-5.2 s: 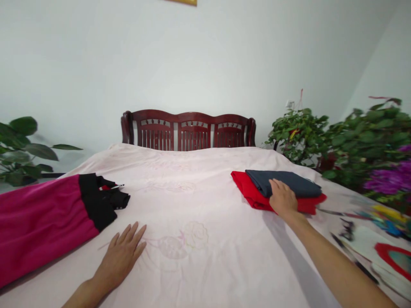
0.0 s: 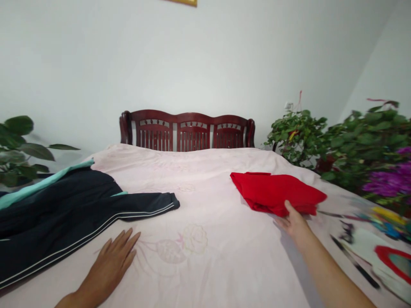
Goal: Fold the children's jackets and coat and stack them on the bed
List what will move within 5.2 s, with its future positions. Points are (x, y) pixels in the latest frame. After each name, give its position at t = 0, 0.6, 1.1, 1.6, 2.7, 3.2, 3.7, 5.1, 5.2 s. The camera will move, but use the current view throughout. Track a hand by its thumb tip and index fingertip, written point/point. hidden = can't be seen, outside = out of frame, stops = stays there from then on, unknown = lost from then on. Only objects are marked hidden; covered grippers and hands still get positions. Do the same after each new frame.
red child's coat: hidden (273, 185) (223, 239) (204, 221) (184, 239) stops
left hand: (132, 251)/(139, 234) (143, 219)/(146, 204) (144, 233)/(148, 222) (143, 246)/(147, 232) (125, 227)/(132, 216) (159, 259)/(158, 238) (157, 263)/(158, 241) stops

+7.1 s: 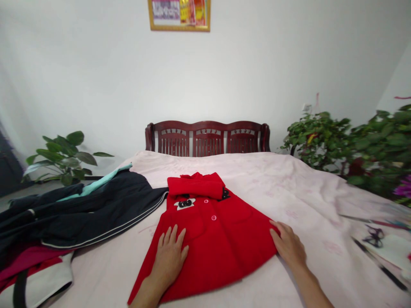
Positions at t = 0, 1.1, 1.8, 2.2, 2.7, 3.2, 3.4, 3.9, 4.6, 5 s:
red child's coat: (204, 230) (204, 230) (204, 230) (204, 230) (204, 230) (207, 222) (208, 220) (215, 221) stops
left hand: (185, 245)/(184, 229) (185, 245)/(184, 229) (185, 245)/(184, 229) (185, 245)/(184, 229) (170, 201)/(170, 202) (179, 185)/(178, 190) (179, 177)/(178, 176) unknown
right hand: (274, 228)/(272, 221) (274, 228)/(271, 221) (274, 229)/(272, 221) (274, 228)/(271, 221) (259, 207)/(257, 207) (227, 192)/(228, 194) (233, 186)/(231, 184) (238, 205)/(242, 198) (249, 233)/(249, 223) (250, 231)/(249, 223)

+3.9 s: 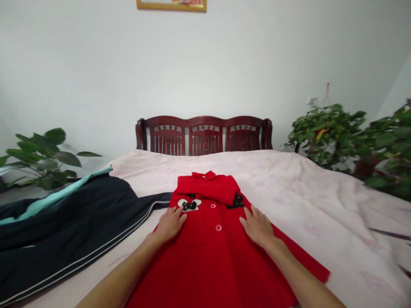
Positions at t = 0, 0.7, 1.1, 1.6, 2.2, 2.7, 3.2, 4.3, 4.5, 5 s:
right hand: (243, 217)/(246, 207) (260, 261)/(258, 244) stops

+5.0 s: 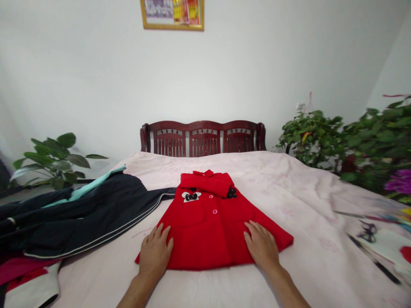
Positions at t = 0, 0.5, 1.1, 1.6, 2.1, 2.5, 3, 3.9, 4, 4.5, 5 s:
right hand: (248, 231)/(246, 222) (247, 231)/(246, 222) (247, 232)/(245, 223) (227, 190)/(228, 190) (209, 161)/(210, 158) (198, 186)/(195, 187) (216, 170)/(216, 172) (241, 229)/(240, 219) stops

